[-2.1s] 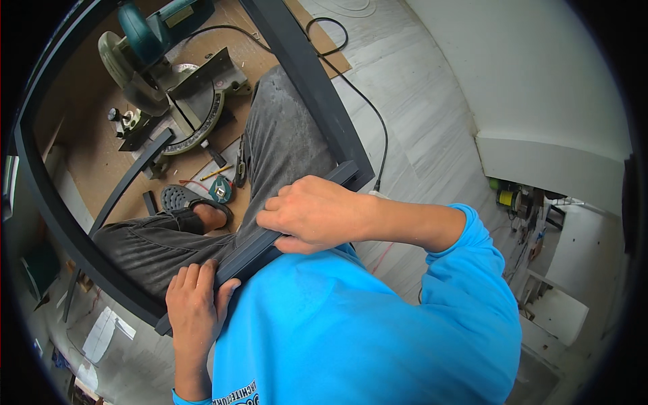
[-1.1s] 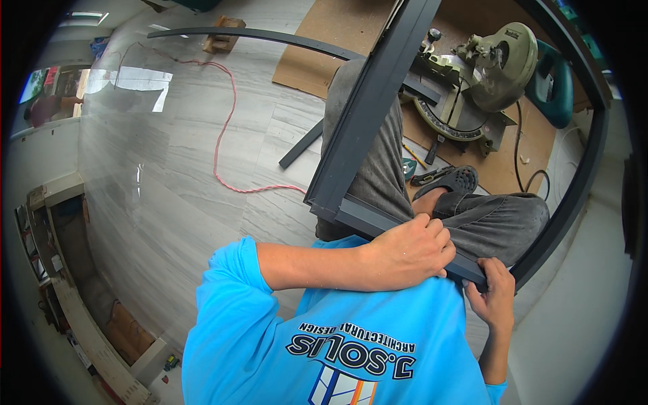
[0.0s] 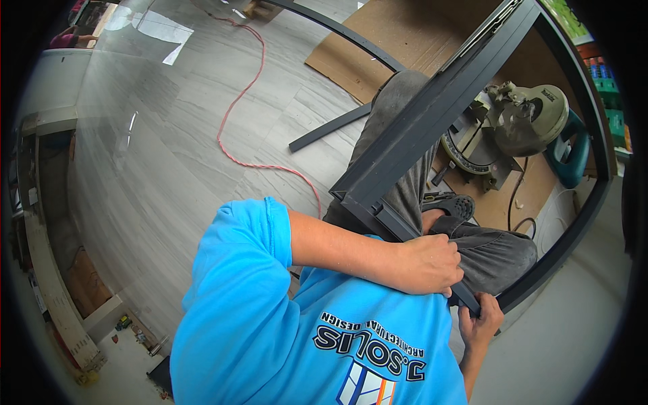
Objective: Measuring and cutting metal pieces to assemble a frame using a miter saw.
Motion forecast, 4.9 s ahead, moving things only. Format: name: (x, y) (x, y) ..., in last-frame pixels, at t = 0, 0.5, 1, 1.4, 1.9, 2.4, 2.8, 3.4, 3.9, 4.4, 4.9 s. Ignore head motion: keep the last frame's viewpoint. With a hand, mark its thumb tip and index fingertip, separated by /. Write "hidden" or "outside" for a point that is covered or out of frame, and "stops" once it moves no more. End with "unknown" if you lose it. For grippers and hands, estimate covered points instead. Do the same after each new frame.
dark gray rectangular metal frame: (587, 213) (567, 247) (523, 251) (518, 226) (521, 229) (526, 245) (529, 259) (542, 273) (539, 272) (541, 270) (556, 268)
short dark gray metal strip: (405, 233) (444, 277) (455, 284) (446, 267) (427, 259) (430, 266) (429, 268) (434, 264) (443, 274) (440, 273) (436, 265)
left hand: (443, 296)/(440, 272) (432, 288)/(440, 262) (408, 268)/(418, 236) (413, 254)/(412, 224) (406, 250)/(413, 224) (404, 260)/(422, 231) (396, 265)/(424, 231) (400, 255)/(427, 250) (412, 261)/(448, 253) (414, 267)/(444, 257) (407, 263)/(427, 250)
right hand: (463, 307)/(475, 298) (448, 301)/(465, 296) (433, 289)/(448, 284) (437, 281)/(441, 276) (430, 282)/(444, 276) (433, 285)/(447, 271) (437, 283)/(453, 264) (444, 290)/(464, 286) (445, 294)/(470, 288) (449, 297)/(471, 292) (454, 302)/(475, 298)

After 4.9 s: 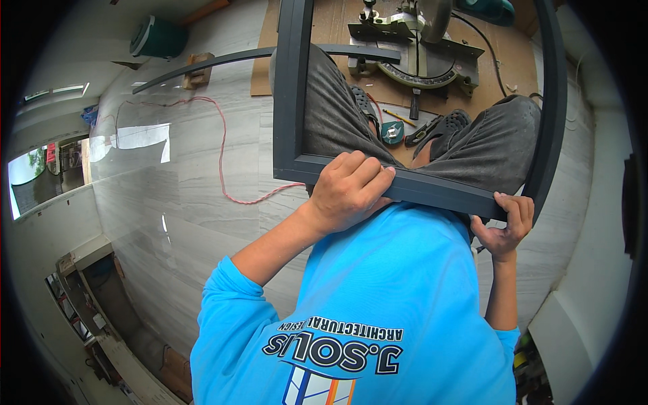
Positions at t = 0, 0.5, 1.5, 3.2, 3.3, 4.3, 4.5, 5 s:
dark gray rectangular metal frame: (555, 96) (549, 107) (549, 121) (535, 105) (536, 103) (537, 96) stops
short dark gray metal strip: (420, 184) (405, 184) (371, 176) hidden hidden hidden hidden hidden
left hand: (385, 198)/(389, 173) (216, 95)/(217, 95) (283, 131)/(277, 131) outside outside outside outside (244, 23)/outside
right hand: (477, 214)/(496, 197) (500, 208)/(508, 188) (402, 199)/(407, 176) (532, 43)/(544, 16) (533, 38)/(546, 13) unknown

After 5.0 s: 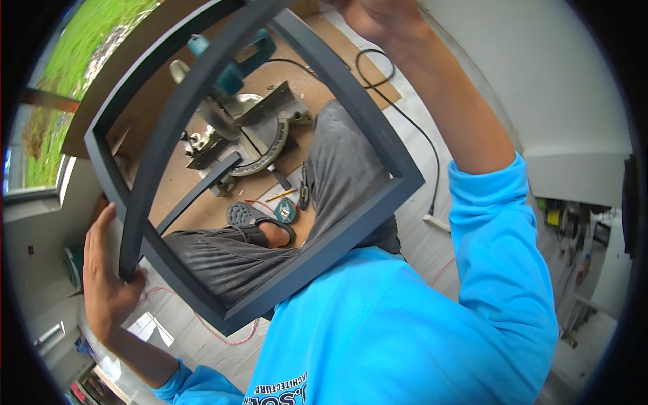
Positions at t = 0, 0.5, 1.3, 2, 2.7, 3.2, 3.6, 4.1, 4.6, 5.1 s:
short dark gray metal strip: (180, 106) (196, 115) (233, 123) (68, 61) (54, 113) (72, 156) (124, 159) (137, 140) (205, 76) (234, 139)
flat metal file with blue handle: hidden (413, 253) (413, 253) (202, 94) (243, 80) (286, 107) (120, 84) (149, 0) outside (239, 19)
left hand: (131, 273)/(116, 210) (229, 260)/(206, 219) (180, 77)/(219, 67) (95, 92)/(139, 46) (63, 139)/(100, 83) unknown

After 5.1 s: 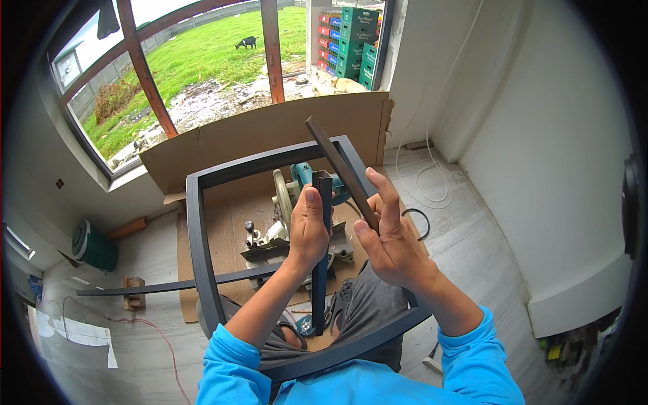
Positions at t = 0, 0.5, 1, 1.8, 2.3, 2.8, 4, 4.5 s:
dark gray rectangular metal frame: (354, 162) (354, 162) (354, 162) (354, 162) (387, 217) (383, 212) (393, 225) (373, 210)
short dark gray metal strip: (322, 258) (323, 271) (331, 256) (287, 168) (268, 161) (271, 160) (283, 161) (283, 158)
flat metal file with blue handle: (354, 192) (361, 176) (351, 171) (442, 322) hidden hidden hidden hidden
left hand: (309, 192)/(333, 198) (315, 200)/(334, 208) (325, 199)/(343, 212) (272, 189)/(271, 169) (258, 168)/(261, 156) (260, 168)/(261, 155) (265, 170)/(260, 161) (275, 165)/(268, 156)
right hand: (359, 223)/(372, 171) (361, 193)/(359, 157) (341, 190)/(344, 194) (438, 320)/(438, 322) (395, 370)/(393, 370) (431, 277)/(428, 275) (352, 169)/(359, 142) (340, 146)/(337, 138)

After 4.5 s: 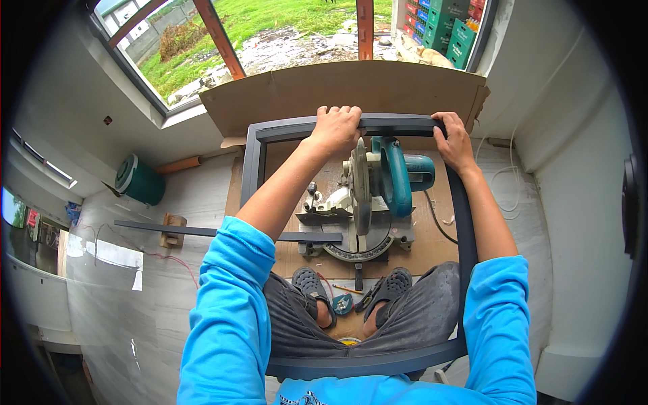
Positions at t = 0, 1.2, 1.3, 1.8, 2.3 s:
dark gray rectangular metal frame: (464, 223) (486, 228) stops

